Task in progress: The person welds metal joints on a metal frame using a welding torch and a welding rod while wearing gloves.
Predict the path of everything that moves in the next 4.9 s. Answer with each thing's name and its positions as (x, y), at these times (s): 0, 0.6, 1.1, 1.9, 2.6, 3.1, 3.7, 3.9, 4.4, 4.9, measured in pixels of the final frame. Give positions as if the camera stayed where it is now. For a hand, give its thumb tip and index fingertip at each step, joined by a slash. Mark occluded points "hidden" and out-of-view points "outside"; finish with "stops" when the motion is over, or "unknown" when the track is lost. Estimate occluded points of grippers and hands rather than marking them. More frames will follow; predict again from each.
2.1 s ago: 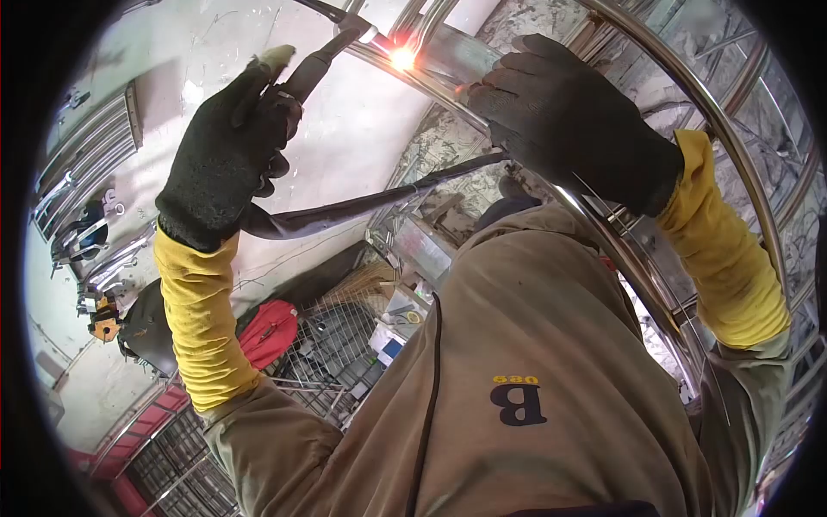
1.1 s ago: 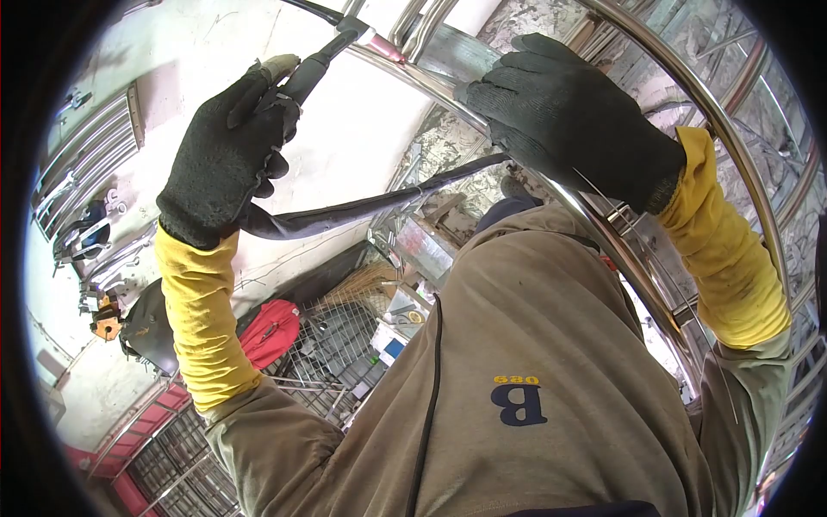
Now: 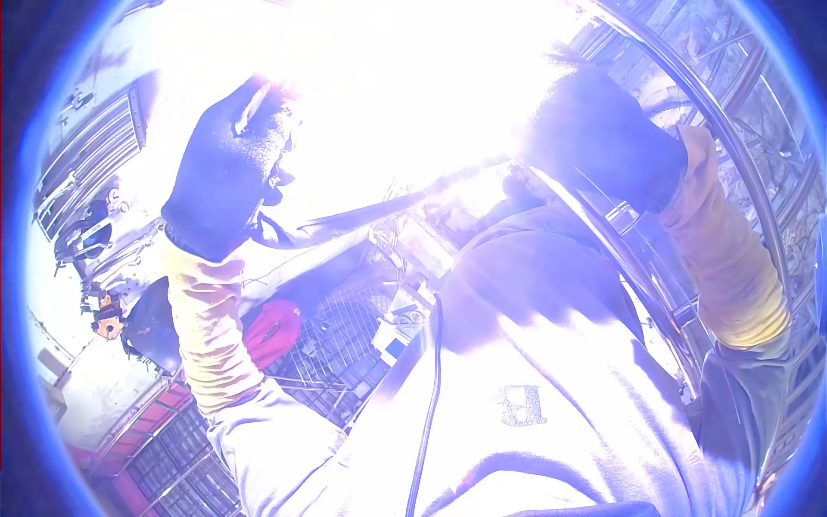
thin metal welding rod: hidden (591, 180) (591, 180) (592, 178) (594, 177) (604, 162) (606, 159) (606, 159) (605, 156) (564, 135)
right hand: (516, 136)/(491, 112) (500, 122)/(471, 94) (509, 121)/(482, 100) (501, 122)/(471, 91) (504, 122)/(474, 89) (506, 115)/(480, 83) (509, 115)/(509, 99) (510, 114)/(504, 99) (511, 112)/(486, 88) (495, 113)/(457, 75)

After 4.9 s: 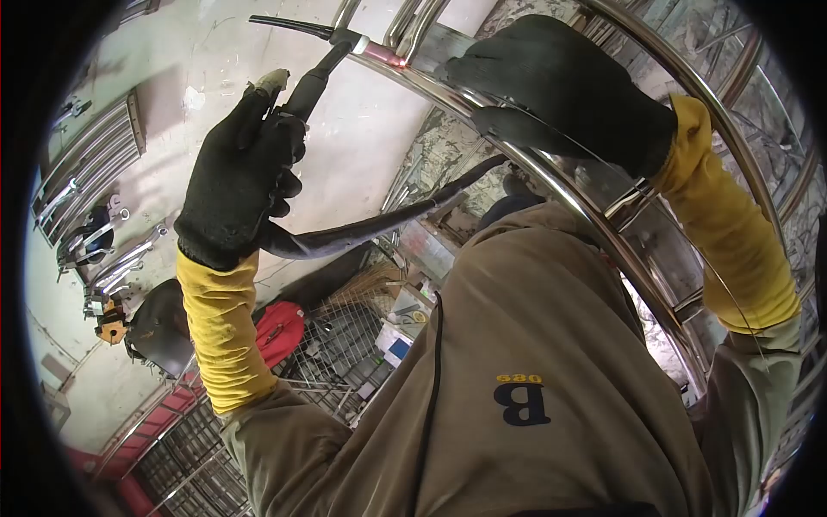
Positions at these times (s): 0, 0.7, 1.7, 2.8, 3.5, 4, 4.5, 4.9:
black TIG welding torch with pink nozzle: (309, 92) (310, 87) (313, 89) (325, 98) (319, 100) (331, 94) (256, 166) (389, 245)
thin metal welding rod: (558, 132) (581, 141) (584, 143) (584, 135) (587, 132) (587, 131) (605, 118) (576, 74)
left hand: (293, 120)/(290, 88) (289, 119)/(291, 78) (298, 122)/(292, 80) (313, 135)/(303, 87) (301, 136)/(293, 88) (318, 137)/(311, 90) (253, 191)/(277, 178) (399, 249)/(406, 248)
right hand: (488, 112)/(449, 75) (481, 103)/(451, 72) (486, 102)/(458, 78) (495, 93)/(472, 66) (503, 96)/(492, 69) (493, 96)/(466, 64) (495, 67)/(457, 37) (512, 60)/(474, 39)

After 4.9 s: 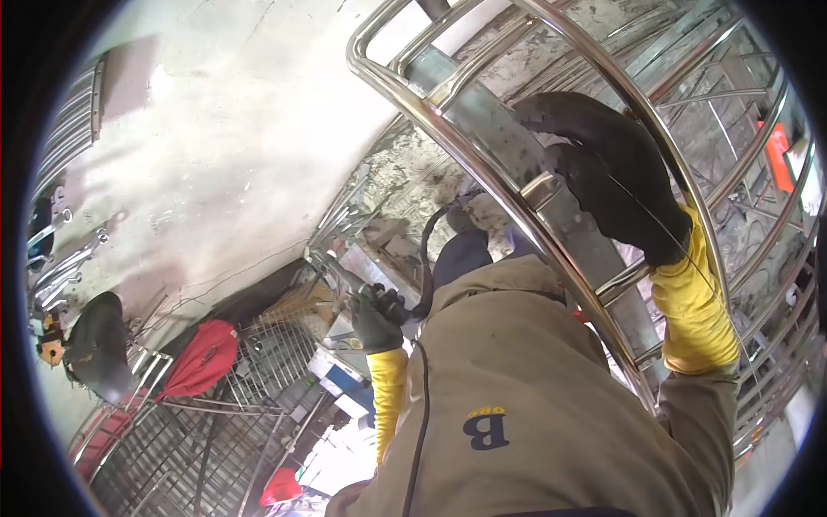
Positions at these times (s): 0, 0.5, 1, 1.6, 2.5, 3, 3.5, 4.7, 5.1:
black TIG welding torch with pink nozzle: (350, 282) (381, 278) (394, 280) (419, 292) (436, 292) (379, 287) (353, 305) (438, 172) (445, 169)
thin metal welding rod: (620, 187) (647, 184) (678, 409) (649, 419) (656, 424) (668, 399) (629, 333) (621, 343) (616, 348)
left hand: (360, 287)/(367, 286) (388, 295)/(395, 293) (405, 299)/(403, 297) (420, 310)/(420, 294) (433, 308)/(426, 290) (378, 305)/(360, 278) (341, 366)/(303, 279) (407, 187)/(424, 122) (426, 197)/(427, 114)
right hand: (567, 154)/(533, 117) (602, 128)/(563, 97) (668, 360)/(665, 299) (647, 370)/(644, 336) (655, 374)/(653, 341) (630, 348)/(626, 325) (577, 299)/(570, 276) stops

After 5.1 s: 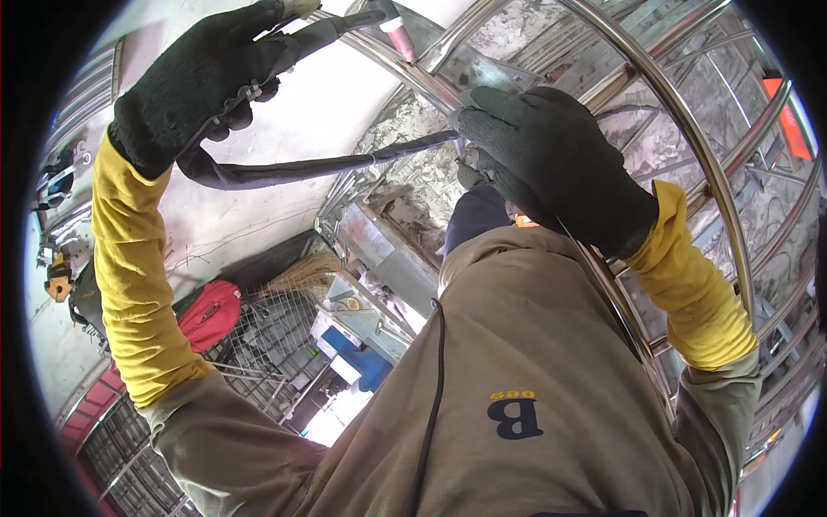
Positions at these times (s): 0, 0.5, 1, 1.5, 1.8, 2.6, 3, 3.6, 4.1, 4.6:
black TIG welding torch with pink nozzle: (314, 36) (314, 37) (317, 37) (318, 36) (320, 36) (319, 39) (321, 40) (316, 48) (319, 51) (323, 54)
thin metal welding rod: (563, 225) (565, 230) (565, 228) (565, 226) (565, 227) (564, 228) (566, 227) (565, 236) stops
left hand: (282, 45)/(306, 11) (283, 45)/(304, 14) (284, 37)/(300, 20) (287, 45)/(296, 36) (287, 43)/(298, 27) (292, 48)/(303, 27) (294, 43)/(318, 16) (297, 52)/(311, 25) (283, 69)/(298, 30) (308, 64)/(308, 37)

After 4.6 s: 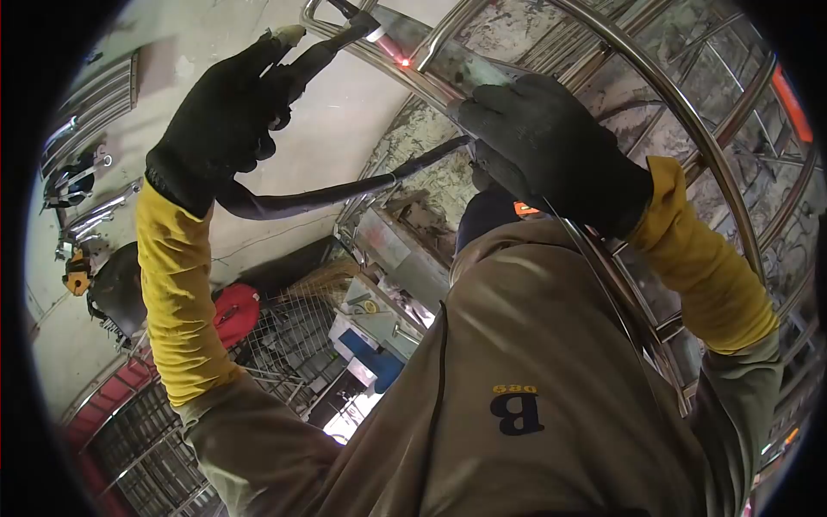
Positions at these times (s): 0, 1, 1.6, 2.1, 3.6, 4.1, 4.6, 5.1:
thin metal welding rod: (554, 213) (551, 209) (553, 206) (555, 202) (561, 194) stops
right hand: (489, 153)/(464, 111) (478, 145)/(459, 113) (485, 147)/(464, 114) (484, 143)/(460, 110) (489, 141)/(462, 107) (492, 138)/(483, 117) (491, 140)/(463, 109) (492, 140)/(471, 108)

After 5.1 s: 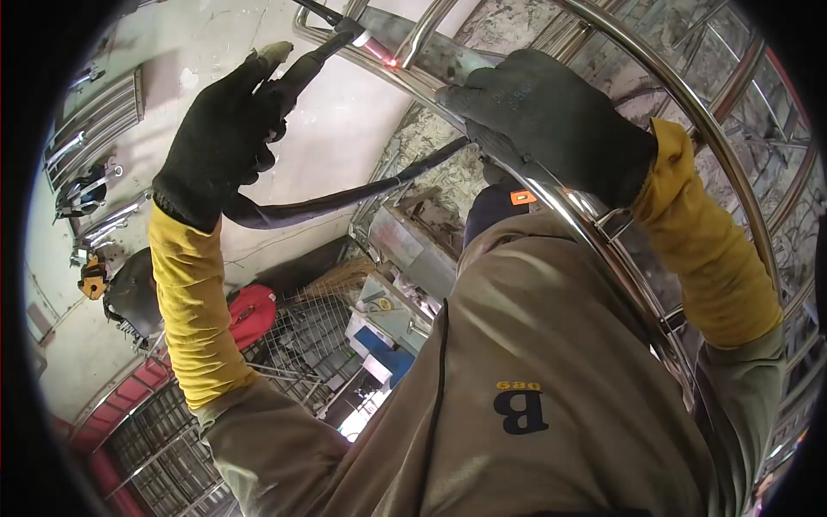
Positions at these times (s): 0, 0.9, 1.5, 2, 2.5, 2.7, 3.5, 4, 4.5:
thin metal welding rod: (560, 181) (562, 180) (565, 178) (566, 172) (566, 166) (566, 167) (572, 165) (576, 158) (580, 151)
left hand: (284, 85)/(292, 58) (280, 83)/(292, 56) (274, 85)/(288, 51) (274, 97)/(291, 68) (278, 92)/(290, 59) (280, 103)/(293, 68) (280, 100)/(293, 65) (286, 87)/(295, 65) (279, 89)/(292, 55)
right hand: (480, 130)/(455, 99) (484, 130)/(457, 99) (482, 127)/(456, 97) (509, 131)/(483, 106) (480, 124)/(453, 95) (516, 122)/(492, 92) (487, 123)/(453, 92) (482, 122)/(457, 90) (479, 109)/(464, 89)

